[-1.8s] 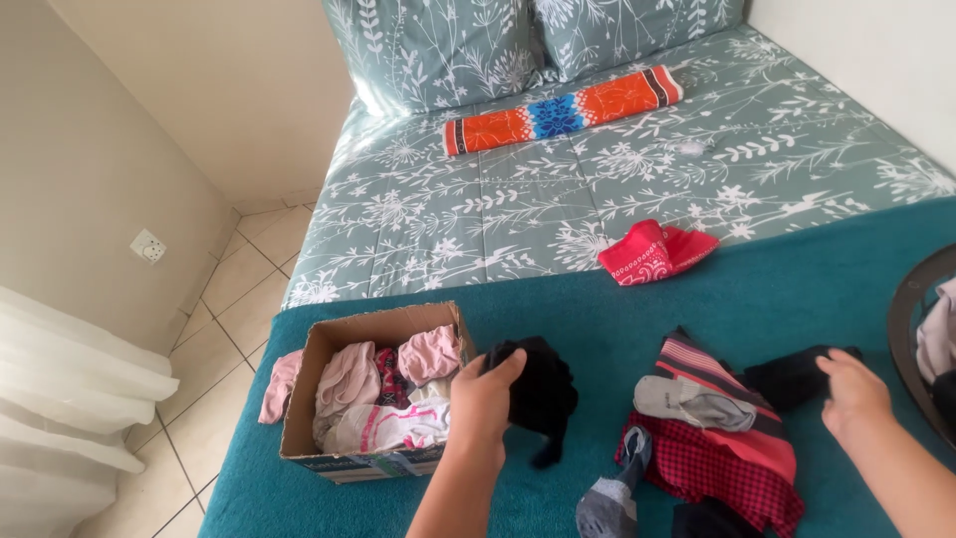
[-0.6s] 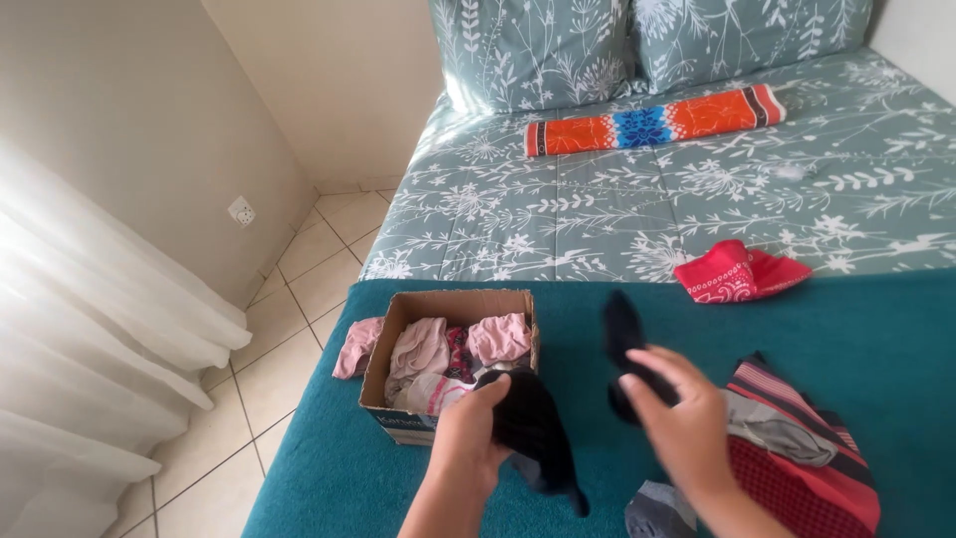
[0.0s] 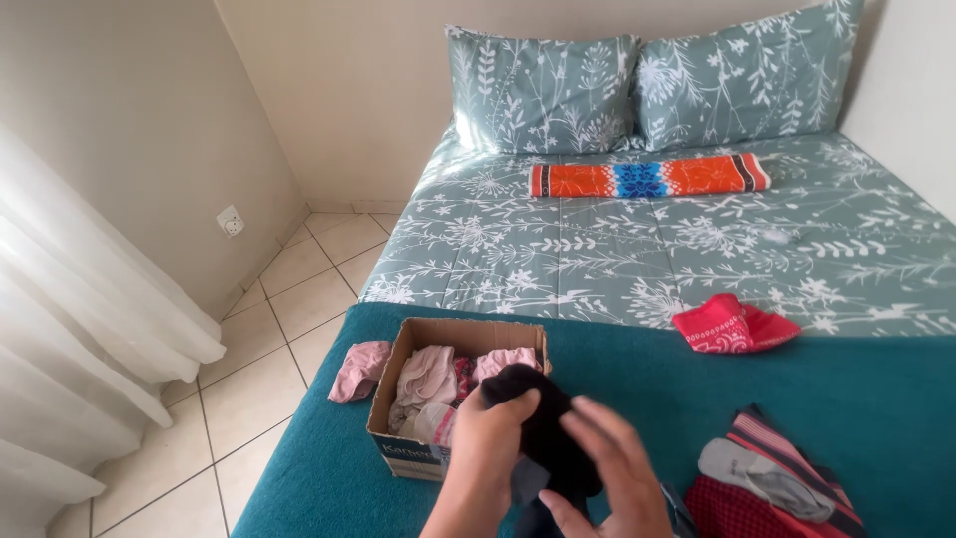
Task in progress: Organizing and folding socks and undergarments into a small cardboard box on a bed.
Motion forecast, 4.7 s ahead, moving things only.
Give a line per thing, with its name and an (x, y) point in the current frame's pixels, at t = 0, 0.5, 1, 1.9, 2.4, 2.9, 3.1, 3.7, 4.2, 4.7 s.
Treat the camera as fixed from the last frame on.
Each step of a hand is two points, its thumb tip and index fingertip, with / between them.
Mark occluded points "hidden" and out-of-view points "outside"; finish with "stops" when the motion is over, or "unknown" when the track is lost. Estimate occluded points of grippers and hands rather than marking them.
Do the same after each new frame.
bundle of black socks: (541, 423) (455, 376) (469, 418) (437, 425) stops
black underwear with white tag: outside outside outside outside outside (709, 493) (677, 456) (550, 465) (502, 410) (500, 406)
left hand: (534, 394)/(536, 384) (407, 360)/(415, 355) (437, 415)/(434, 357) (523, 411)/(512, 392) outside (690, 462)/(707, 474) (660, 436)/(686, 445) (515, 420)/(526, 428) (480, 388)/(477, 388) (482, 395)/(484, 398)
right hand: (550, 492)/(566, 423) (520, 398)/(508, 357) (467, 439)/(495, 396) outside/(672, 493) outside (734, 500)/(730, 456) (696, 455)/(665, 436) (573, 447)/(552, 460) (540, 391)/(534, 418) (517, 362)/(477, 392)

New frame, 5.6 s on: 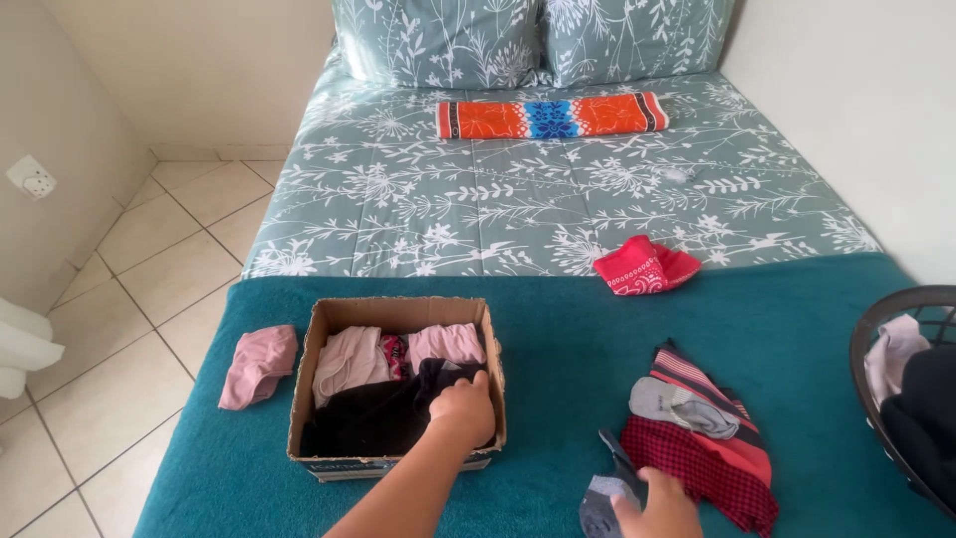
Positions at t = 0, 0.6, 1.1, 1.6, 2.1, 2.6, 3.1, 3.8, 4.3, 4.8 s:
black underwear with white tag: (445, 381) (483, 411) stops
blue-gray striped socks: (609, 496) (630, 455) (673, 404) (664, 426) (474, 317) (467, 349) stops
light gray ankle socks: (683, 408) (683, 408) (670, 431) (651, 467) hidden hidden hidden hidden hidden hidden
coral striped underwear: (714, 411) (714, 411) (714, 411) (714, 411) (714, 411) (718, 418) (751, 381) (446, 414) (417, 384) (414, 394)
left hand: (486, 418)/(479, 384) (580, 479)/(579, 469) (628, 487)/(628, 482) (719, 453)/(678, 379) (496, 314)/(480, 327) (594, 432)/(579, 420) (726, 374)/(665, 338) (440, 390)/(437, 381) (397, 345)/(384, 328) (438, 359)/(428, 331)
right hand: (615, 498)/(639, 480) (648, 446)/(644, 448) (717, 395)/(764, 431) (699, 419)/(660, 393) (687, 418)/(659, 421) (752, 435)/(735, 441) (819, 365)/(767, 351) (652, 402)/(611, 406) (649, 436)/(625, 445) (690, 464)/(760, 448)

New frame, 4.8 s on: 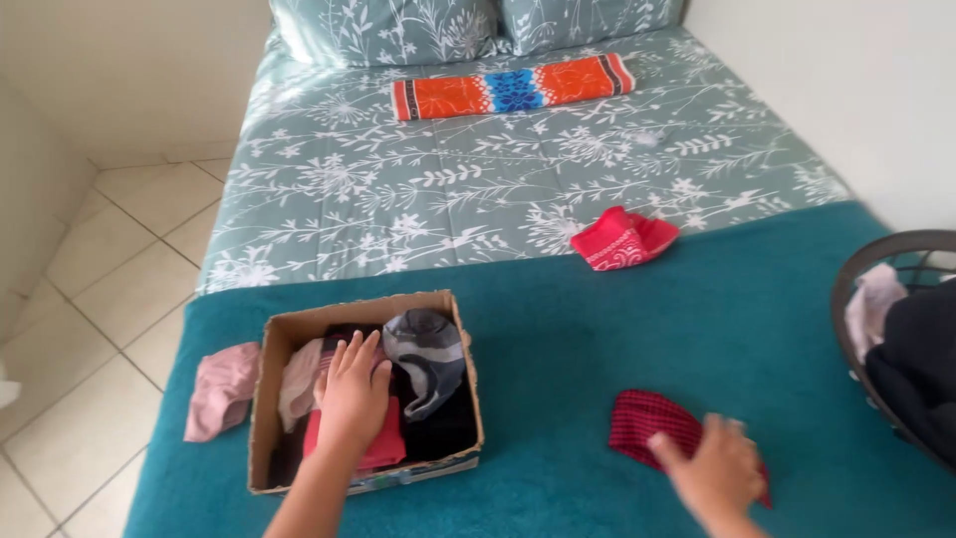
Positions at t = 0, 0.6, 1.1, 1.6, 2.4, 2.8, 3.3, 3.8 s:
red checkered underwear: (665, 433) (648, 438) (644, 415) (488, 425) (311, 343) (320, 330) (337, 359) (337, 359)
red paisley bandana: (621, 239) (621, 239) (621, 239) (621, 239) (621, 239) (621, 239) (605, 231) (506, 321)
left hand: (386, 365)/(374, 335) (492, 368)/(495, 361) (525, 378)/(524, 369) (479, 394)/(465, 359) (313, 338)/(306, 315) (349, 317)/(337, 300) (473, 236)/(470, 231) (481, 286)/(453, 278)
right hand: (655, 442)/(721, 419) (659, 424)/(688, 427) (650, 417)/(650, 394) (492, 372)/(473, 347) (469, 327)/(457, 345) (617, 272)/(625, 295) (616, 216)/(622, 228) (516, 302)/(518, 246)

